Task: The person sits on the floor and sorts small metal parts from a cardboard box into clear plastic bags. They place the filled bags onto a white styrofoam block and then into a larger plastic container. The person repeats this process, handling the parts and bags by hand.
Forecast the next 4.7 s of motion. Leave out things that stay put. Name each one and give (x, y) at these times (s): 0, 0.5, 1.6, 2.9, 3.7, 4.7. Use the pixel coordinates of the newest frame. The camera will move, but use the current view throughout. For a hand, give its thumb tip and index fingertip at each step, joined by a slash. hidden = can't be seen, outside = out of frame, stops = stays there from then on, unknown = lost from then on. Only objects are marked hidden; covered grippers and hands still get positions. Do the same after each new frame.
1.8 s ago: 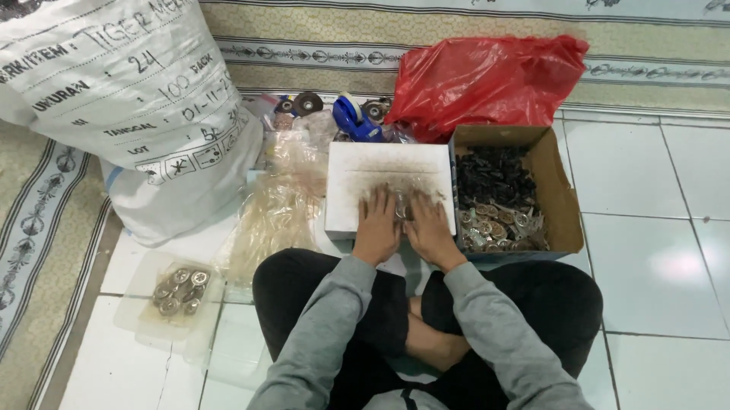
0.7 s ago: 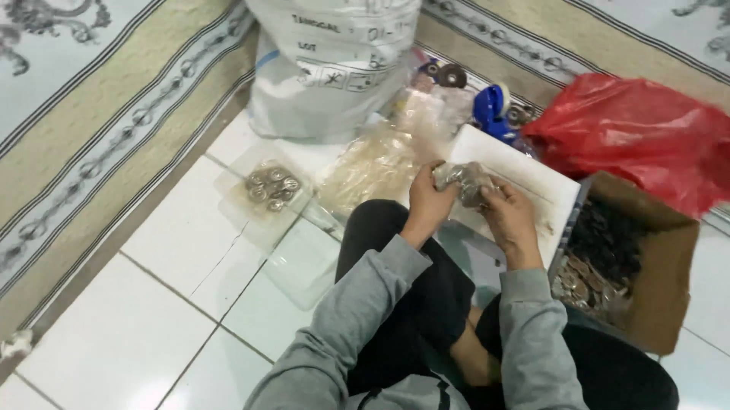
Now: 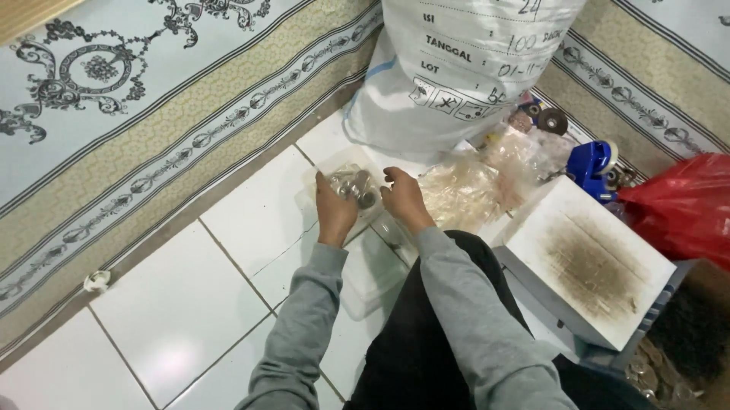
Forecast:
bunch of shiny metal discs: hidden hidden hidden (675, 357) (697, 371) (657, 330)
left hand: (350, 193)/(319, 172) (372, 201)/(366, 194) (595, 299)/(600, 289) (682, 354)/(682, 349) (704, 368)/(689, 358) (676, 336)/(672, 317)
right hand: (384, 190)/(386, 171) (386, 207)/(376, 192) (658, 366)/(662, 355) (691, 378)/(683, 372) (711, 379)/(703, 375) (652, 359)/(639, 350)

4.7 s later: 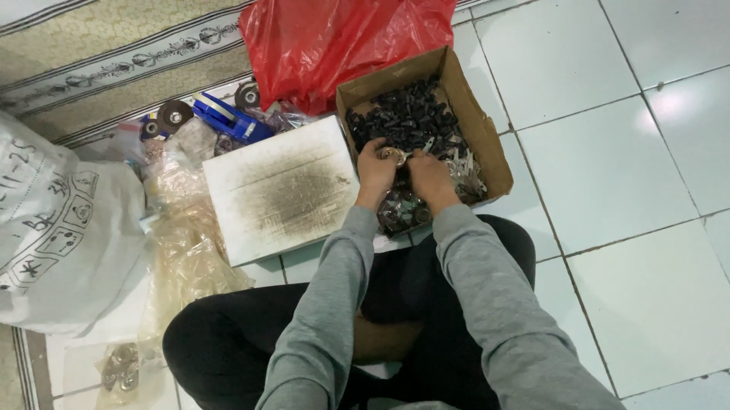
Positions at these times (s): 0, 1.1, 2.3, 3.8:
bunch of shiny metal discs: (394, 155) (387, 147) (289, 185) (285, 189)
left hand: (393, 153)/(384, 139) (385, 148)/(378, 134) (303, 206)/(283, 181) (430, 190)/(435, 181)
right hand: (419, 171)/(412, 172) (392, 147)/(395, 143) (303, 207)/(285, 183) (442, 195)/(446, 187)

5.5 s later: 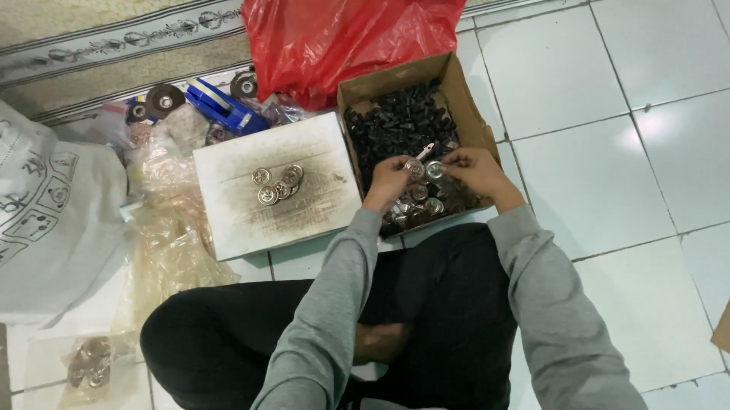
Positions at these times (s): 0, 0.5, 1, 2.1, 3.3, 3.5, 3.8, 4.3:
bunch of shiny metal discs: (415, 170) (401, 162) (393, 161) (426, 169) (300, 178) (299, 181) (292, 179) (290, 177)
left hand: (418, 169)/(421, 161) (407, 161)/(407, 149) (400, 160)/(398, 151) (424, 170)/(425, 161) (286, 199)/(282, 172) (272, 193)/(272, 169) (266, 189)/(271, 168) (276, 191)/(252, 166)
right hand: (439, 166)/(440, 162) (433, 189)/(423, 180) (430, 184)/(423, 169) (436, 170)/(442, 166) (302, 183)/(304, 161) (307, 185)/(300, 165) (309, 192)/(294, 171) (306, 198)/(289, 167)

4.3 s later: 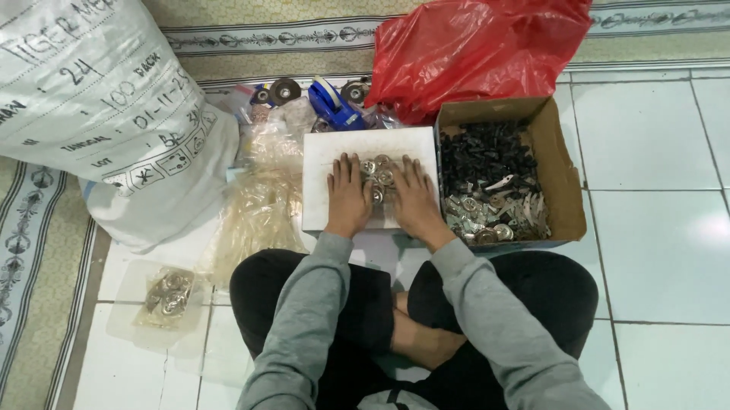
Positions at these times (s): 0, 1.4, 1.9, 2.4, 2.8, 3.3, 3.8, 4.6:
bunch of shiny metal discs: hidden hidden (467, 193) (493, 203) (492, 200) (374, 168) (369, 170) (367, 170)
left hand: (371, 182)/(355, 157) (486, 192)/(477, 199) (468, 190)/(466, 179) (486, 200)/(486, 196) (491, 201)/(487, 192) (376, 174)/(373, 161) (382, 182)/(364, 163) (286, 197)/(283, 203)
right hand: (395, 194)/(388, 163) (509, 212)/(508, 219) (511, 217)/(511, 228) (509, 202)/(510, 205) (509, 204)/(509, 206) (417, 193)/(412, 175) (374, 206)/(375, 172) (370, 213)/(389, 177)

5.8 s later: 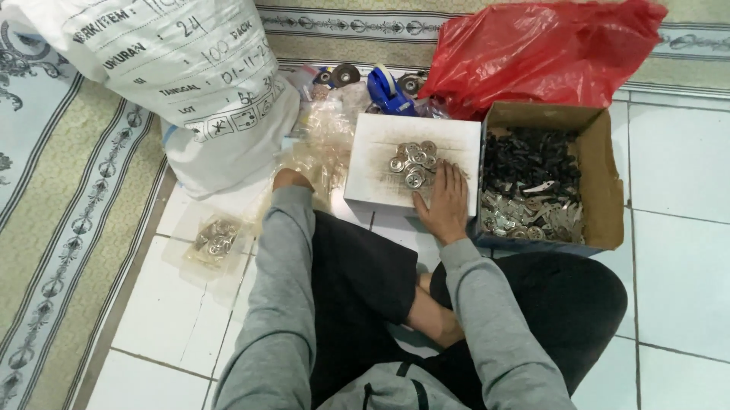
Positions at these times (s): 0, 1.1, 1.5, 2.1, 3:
empty clear plastic bag: hidden (383, 235) (398, 211) (390, 229) (426, 230)
yellowish clear plastic bags: (306, 169) (320, 153) (310, 184) stops
left hand: (300, 183)/(299, 184) (316, 155)/(319, 148) (349, 196)/(313, 184) (424, 253)/(414, 258) (422, 243)/(427, 243)
right hand: (412, 193)/(438, 161) (416, 204)/(386, 205) (428, 227)/(429, 221) (424, 245)/(420, 237) (456, 236)/(445, 221)

